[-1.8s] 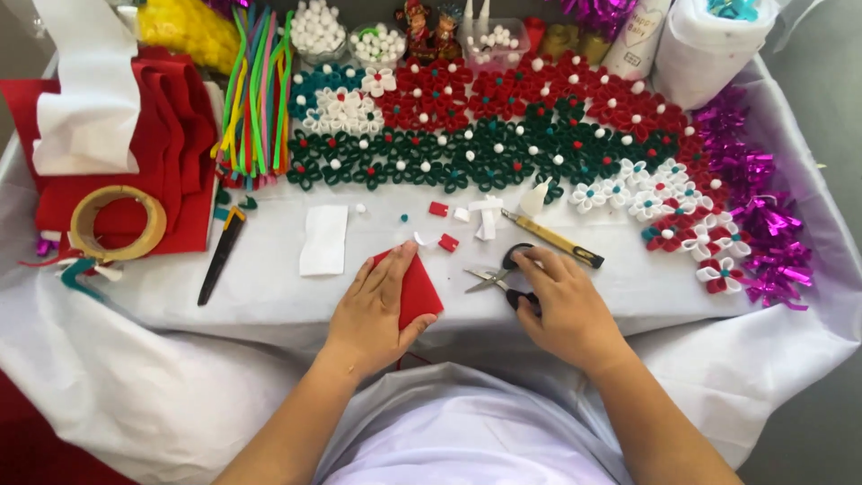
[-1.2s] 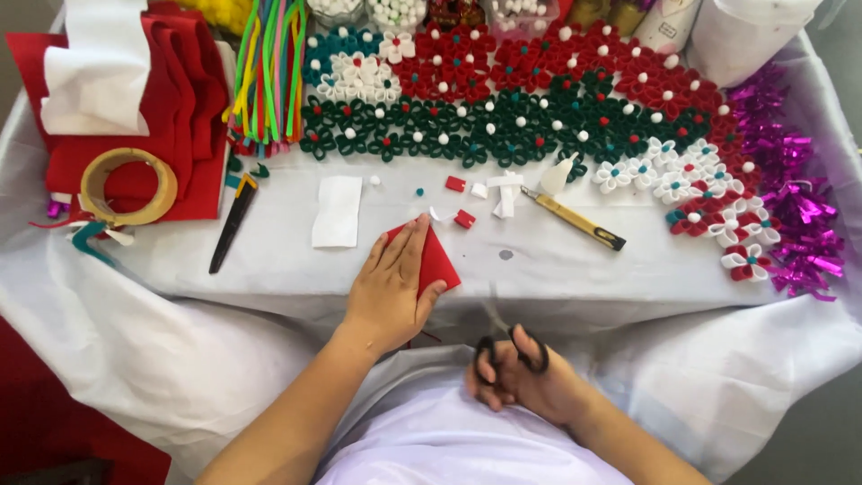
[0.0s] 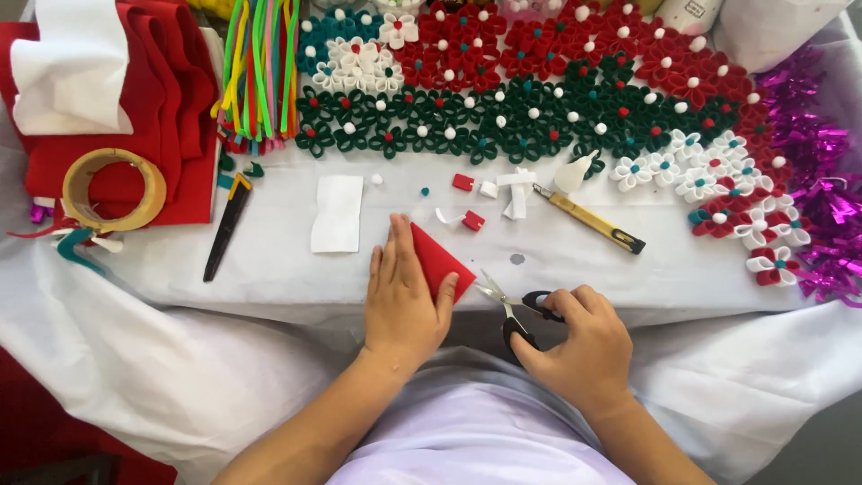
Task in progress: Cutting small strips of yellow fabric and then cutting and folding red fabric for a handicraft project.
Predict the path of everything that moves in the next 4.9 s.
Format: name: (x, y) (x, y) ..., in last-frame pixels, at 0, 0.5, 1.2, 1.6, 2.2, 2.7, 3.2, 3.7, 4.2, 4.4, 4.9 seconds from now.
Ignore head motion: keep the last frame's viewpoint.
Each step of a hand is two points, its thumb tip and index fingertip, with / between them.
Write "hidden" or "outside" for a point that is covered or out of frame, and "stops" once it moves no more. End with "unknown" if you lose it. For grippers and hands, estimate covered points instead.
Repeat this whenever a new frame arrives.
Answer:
black-handled scissors: (512, 309) (506, 298) (498, 296) (494, 288) (491, 286) (483, 278) (477, 274) (473, 272) (468, 266) (468, 265) (461, 258)
left hand: (454, 276)/(400, 222) (459, 278)/(408, 222) (460, 279)/(408, 224) (461, 279)/(408, 223) (461, 279)/(409, 223) (461, 279)/(417, 223) (461, 279)/(416, 223) (449, 276)/(418, 223) (447, 277)/(414, 224) stops
right hand: (521, 330)/(545, 316) (510, 321)/(537, 292) (500, 319)/(528, 307) (497, 314)/(528, 298) (493, 308)/(521, 297) (485, 300)/(511, 285) (482, 292)/(505, 282) (480, 290)/(501, 280) (476, 287)/(496, 272) (476, 286)/(495, 273) (468, 281)/(487, 267)

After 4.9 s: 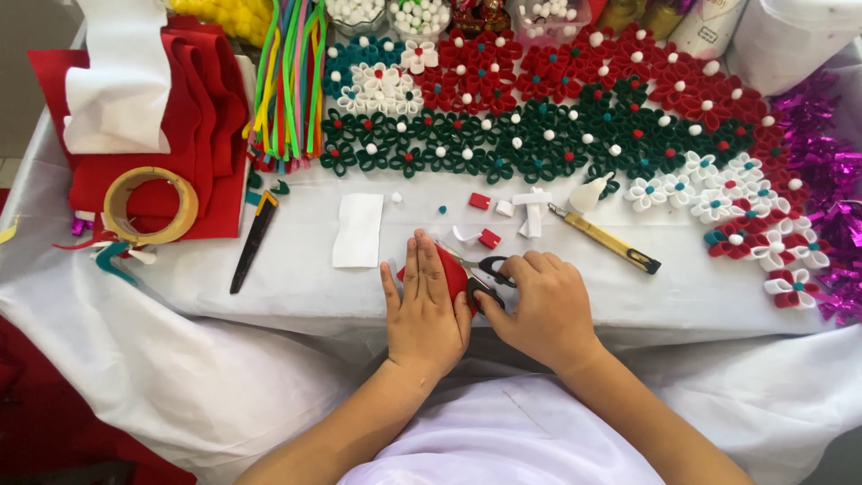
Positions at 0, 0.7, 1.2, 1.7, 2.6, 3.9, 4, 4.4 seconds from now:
black-handled scissors: (478, 273) (475, 269) (475, 268) (523, 321) (524, 303) (536, 310) (542, 309) (574, 287)
red felt piece: (448, 273) (449, 274) (451, 274) (449, 283) (442, 285) (438, 282) (480, 315) (499, 318)
left hand: (462, 294)/(430, 242) (462, 294)/(431, 242) (462, 294)/(430, 241) (445, 286)/(410, 232) (432, 290)/(432, 226) (424, 284)/(393, 245) (465, 309)/(438, 254) (464, 360)/(447, 242)
right hand: (485, 296)/(504, 282) (481, 287)/(498, 271) (483, 280)/(500, 269) (488, 327)/(520, 295) (486, 320)/(529, 291) (494, 331)/(535, 289) (499, 318)/(539, 285) (512, 296)/(558, 270)

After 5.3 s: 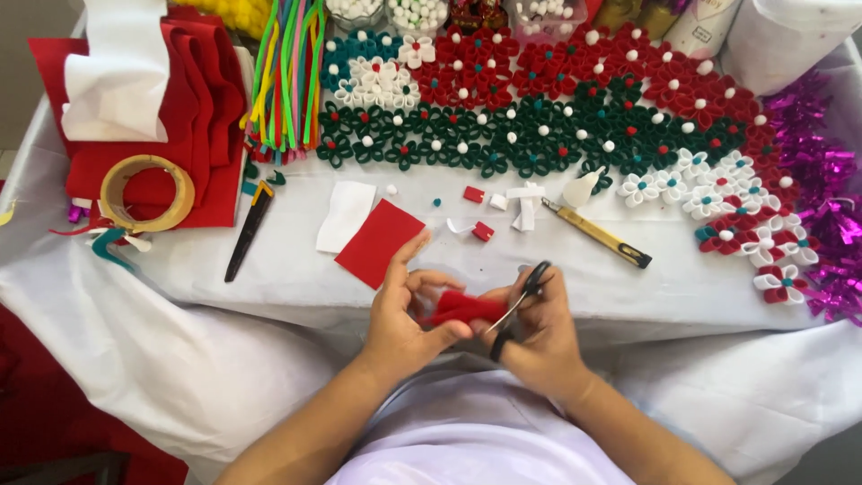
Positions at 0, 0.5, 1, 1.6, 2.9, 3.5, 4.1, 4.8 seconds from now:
black-handled scissors: (519, 304) (533, 302) (536, 293) (536, 291) (548, 288) (539, 288) (501, 289) (507, 292)
red felt piece: (467, 309) (470, 315) (477, 320) (481, 320) (484, 311) (470, 278) (457, 224) (465, 237)
left hand: (465, 334)/(424, 236) (473, 318)/(430, 240) (474, 318)/(431, 241) (474, 318)/(431, 245) (468, 316)/(442, 259) (454, 291)/(426, 246) (439, 242)/(412, 203) (450, 256)/(422, 215)
right hand: (475, 329)/(516, 296) (481, 320)/(530, 282) (485, 315)/(534, 280) (488, 312)/(534, 276) (501, 294)/(544, 274) (491, 305)/(538, 271) (522, 303)/(463, 338) (527, 312)/(456, 303)

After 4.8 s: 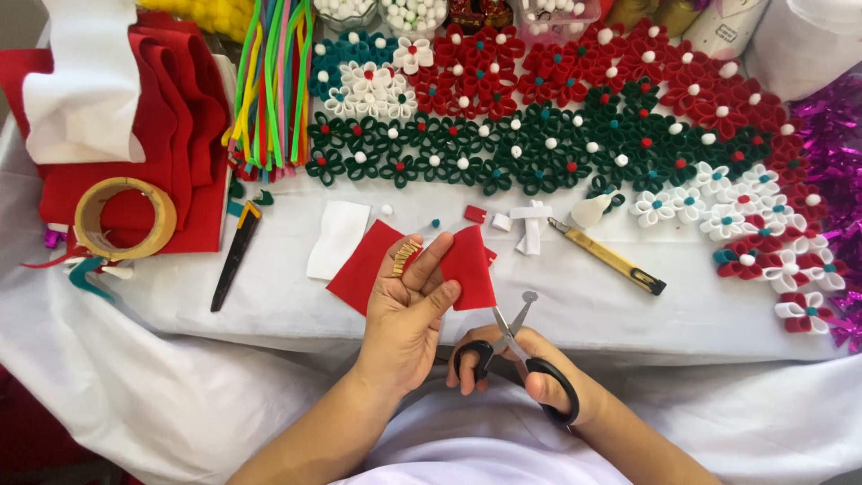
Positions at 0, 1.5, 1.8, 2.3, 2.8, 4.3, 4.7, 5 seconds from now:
black-handled scissors: (512, 349) (525, 359) (534, 356) (531, 353) (580, 303) (449, 344) (481, 335) (559, 298)
red felt piece: (466, 268) (504, 324) (514, 342) (517, 351) (506, 351) (396, 316) (384, 308) (372, 300)
red felt piece: (364, 267) (364, 267) (364, 267) (364, 267) (364, 267) (358, 258) (389, 269) (477, 310)
left hand: (449, 289)/(420, 242) (469, 314)/(439, 279) (474, 322)/(450, 283) (477, 325)/(455, 286) (482, 331)/(457, 269) (338, 257)/(312, 204) (362, 264)/(309, 227) (443, 346)/(415, 235)
right hand: (534, 383)/(455, 352) (537, 386)/(501, 399) (550, 384)/(500, 396) (544, 377)/(513, 395) (521, 330)/(551, 292) (431, 365)/(448, 326) (437, 367)/(466, 317) (493, 312)/(535, 283)

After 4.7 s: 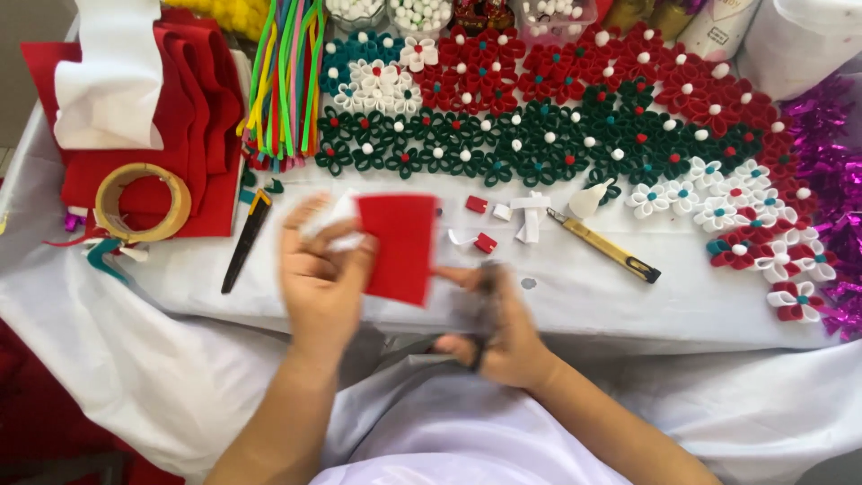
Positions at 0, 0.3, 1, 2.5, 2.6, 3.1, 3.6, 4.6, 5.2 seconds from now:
black-handled scissors: (482, 313) (558, 281) (558, 297) (568, 292) (571, 290) (561, 287) (551, 296) (486, 345) (491, 346)
red felt piece: (396, 248) (480, 288) (468, 287) (476, 310) (476, 310) (473, 294) (471, 286) (452, 272) (462, 287)
left hand: (370, 244)/(320, 207) (446, 318)/(421, 215) (457, 294)/(397, 205) (463, 305)/(438, 226) (464, 304)/(439, 227) (458, 292)/(429, 229) (454, 285)/(424, 232) (433, 271)/(411, 235) (444, 283)/(418, 241)
right hand: (440, 342)/(468, 296) (494, 294)/(535, 267) (493, 312)/(537, 279) (497, 301)/(551, 272) (501, 297)/(554, 270) (500, 305)/(545, 273) (488, 316)/(532, 277) (495, 372)/(453, 376) (498, 367)/(469, 381)

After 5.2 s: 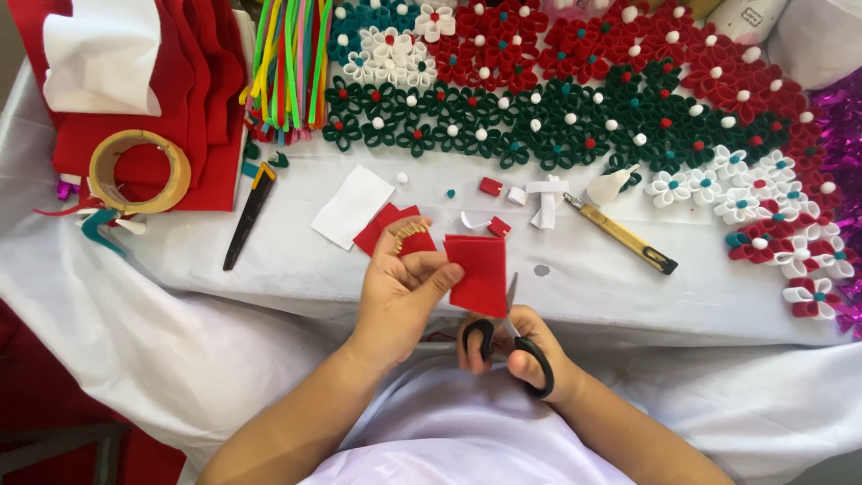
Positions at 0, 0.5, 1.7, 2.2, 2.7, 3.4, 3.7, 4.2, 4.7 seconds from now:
black-handled scissors: (506, 337) (518, 337) (587, 255) (626, 247) (624, 247) (599, 280) (566, 322) (574, 309) (549, 298)
red felt piece: (409, 229) (409, 229) (408, 237) (389, 231) stops
red felt piece: (477, 275) (487, 286) (547, 269) (580, 260) (578, 270) (513, 288) (498, 297) (495, 300) (485, 296)
red felt piece: hidden hidden hidden hidden (537, 294) (420, 252) stops
left hand: (455, 269)/(429, 225) (465, 278)/(442, 233) (410, 255)/(391, 183) (436, 253)/(416, 197) (516, 341)/(521, 261) (491, 309)/(448, 215) (462, 279)/(455, 223) (480, 291)/(450, 215) (487, 293)/(448, 222)
right hand: (516, 361)/(480, 372) (519, 360)/(491, 370) (564, 278)/(590, 245) (617, 267)/(645, 238) (590, 263)/(630, 234) (538, 287)/(592, 264) (514, 307)/(560, 303) (511, 313)/(562, 285) (498, 304)/(540, 285)

